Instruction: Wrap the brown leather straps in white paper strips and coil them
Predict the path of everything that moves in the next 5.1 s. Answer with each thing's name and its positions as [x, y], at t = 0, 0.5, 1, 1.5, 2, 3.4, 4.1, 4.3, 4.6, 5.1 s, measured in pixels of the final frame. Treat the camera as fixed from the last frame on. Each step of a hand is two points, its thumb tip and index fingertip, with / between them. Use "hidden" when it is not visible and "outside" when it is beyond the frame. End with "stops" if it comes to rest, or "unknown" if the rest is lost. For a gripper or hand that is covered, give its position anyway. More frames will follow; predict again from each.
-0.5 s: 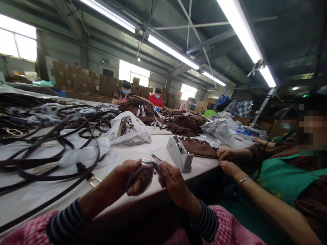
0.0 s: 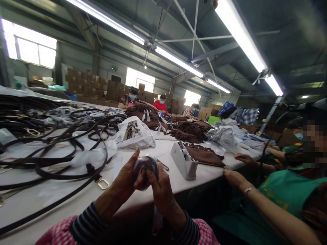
brown strap coil in translucent sleeve: [146, 171] [150, 164] [139, 176] [141, 181] [146, 176] [120, 145] [113, 140] [111, 141] [113, 142] [117, 147]
short white paper strip: [118, 164] [118, 164] [118, 164] [118, 164] [118, 164] [118, 164] [118, 164] [114, 162] [115, 160] [123, 158]
left hand: [139, 148]/[134, 178] [147, 146]/[153, 155] [144, 181]/[145, 179] [137, 188]/[141, 186] unknown
right hand: [148, 170]/[148, 172] [156, 160]/[154, 163] [144, 180]/[145, 174] [151, 181]/[146, 176] [148, 180]/[145, 175] [152, 157]/[151, 156] [115, 167]/[124, 162] [122, 168]/[125, 164] [129, 167]/[130, 166] [134, 162]/[135, 162]

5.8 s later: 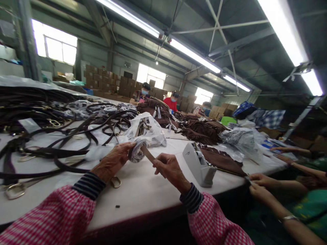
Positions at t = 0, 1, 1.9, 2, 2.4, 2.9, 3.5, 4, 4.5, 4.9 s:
brown strap coil in translucent sleeve: [137, 150] [144, 157] [149, 171] [149, 170] [149, 170] [149, 171] [149, 166] [143, 157] [147, 157] [154, 161]
short white paper strip: [148, 154] [150, 167] [154, 172] [154, 171] [154, 168] [150, 170] [148, 163] [144, 155] [153, 157] [162, 165]
left hand: [138, 144]/[139, 144] [147, 152]/[145, 159] [150, 174]/[152, 169] [150, 175]/[151, 169] [155, 173]/[152, 164] [155, 177]/[156, 176] [152, 172]/[149, 174] [146, 157]/[144, 160] [150, 158]/[145, 161] [155, 166]/[152, 165]
right hand: [153, 161]/[155, 166] [159, 167]/[156, 158] [156, 174]/[155, 177] [156, 173]/[156, 171] [153, 174]/[152, 173] [154, 172]/[151, 176] [155, 169]/[154, 170] [154, 165]/[147, 150] [162, 174]/[160, 153] [213, 163]/[215, 169]

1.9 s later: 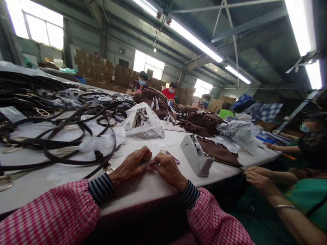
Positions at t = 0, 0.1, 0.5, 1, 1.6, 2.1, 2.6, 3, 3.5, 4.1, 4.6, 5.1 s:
brown strap coil in translucent sleeve: [146, 162] [146, 162] [146, 161] [146, 162] [146, 158] [140, 148] [143, 148] [151, 153] [150, 153] [150, 146] [146, 149] [147, 151]
short white paper strip: [151, 164] [150, 162] [150, 160] [149, 162] [147, 154] [142, 147] [147, 148] [152, 154] [152, 154] [150, 147] [149, 148] [147, 149]
piece of clear tape: hidden hidden hidden hidden hidden hidden hidden hidden [207, 151] [209, 175] [152, 153] [148, 148]
left hand: [147, 165]/[149, 160] [147, 166]/[148, 160] [152, 164]/[149, 156] [152, 168]/[153, 166] [149, 163]/[146, 165] [143, 148]/[140, 152] [147, 149]/[142, 152] [152, 157]/[149, 156] [152, 157]/[149, 155] [150, 149]/[146, 155] [149, 151]/[147, 154] [148, 146]/[142, 155]
right hand: [154, 165]/[152, 168] [153, 164]/[153, 162] [150, 165]/[149, 164] [151, 163]/[149, 167] [152, 160]/[151, 161] [151, 156]/[144, 142] [159, 165]/[157, 145] [211, 154]/[212, 160] [212, 156]/[214, 158] [205, 174]/[209, 180] [151, 150]/[154, 156] [150, 146]/[151, 155]

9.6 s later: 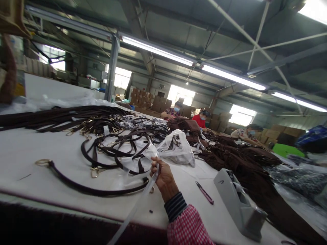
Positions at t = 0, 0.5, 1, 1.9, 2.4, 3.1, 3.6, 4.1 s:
long translucent white sleeve: [142, 197] [130, 210] [96, 213] outside [73, 244] outside outside outside
brown leather strap with gold clasps: [110, 193] [110, 193] [110, 193] [110, 193] [114, 194] [160, 205] [169, 196] [186, 185]
right hand: [155, 158]/[154, 158] [157, 153]/[153, 155] [83, 229]/[77, 236] [111, 220]/[114, 229] [121, 195]/[116, 195] [164, 209]/[162, 218] [169, 187]/[164, 188] [173, 180]/[171, 186]

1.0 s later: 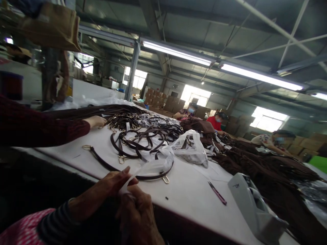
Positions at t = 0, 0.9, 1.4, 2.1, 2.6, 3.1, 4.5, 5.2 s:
long translucent white sleeve: [128, 187] [130, 224] [113, 205] [159, 218] [152, 227] [142, 228] [135, 222] [119, 225]
brown leather strap with gold clasps: [142, 178] [142, 178] [138, 178] [177, 190] [186, 184] [201, 176] [177, 183] [167, 190]
left hand: [136, 171]/[137, 181] [142, 210]/[140, 208] [126, 189]/[124, 197] [165, 209]/[157, 223] [163, 217]/[155, 227] [152, 214]/[144, 228] [152, 200]/[150, 213] [132, 204]/[126, 221]
right hand: [122, 195]/[117, 201] [140, 193]/[141, 201] [143, 179]/[138, 179] [181, 194]/[178, 202] [186, 177]/[180, 178] [189, 171]/[186, 177] [162, 185]/[161, 193] [186, 169]/[181, 174]

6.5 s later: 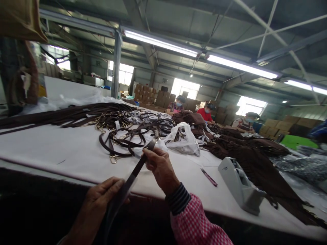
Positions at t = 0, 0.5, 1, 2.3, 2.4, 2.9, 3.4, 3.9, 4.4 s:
long translucent white sleeve: [117, 203] [118, 198] [119, 193] [141, 165] [144, 163] [145, 159] [145, 158] [124, 209] [150, 179]
brown leather strap with gold clasps: [138, 168] [143, 177] [141, 172] [161, 137] [162, 137] [160, 143] [161, 139] [162, 143] [168, 144]
right hand: [143, 153]/[144, 155] [161, 144]/[151, 150] [157, 156]/[142, 164] [159, 142]/[159, 134] [157, 145]/[159, 138] [164, 138]/[158, 138] [168, 118]/[165, 121] [162, 124]/[160, 132] [173, 121]/[166, 128]

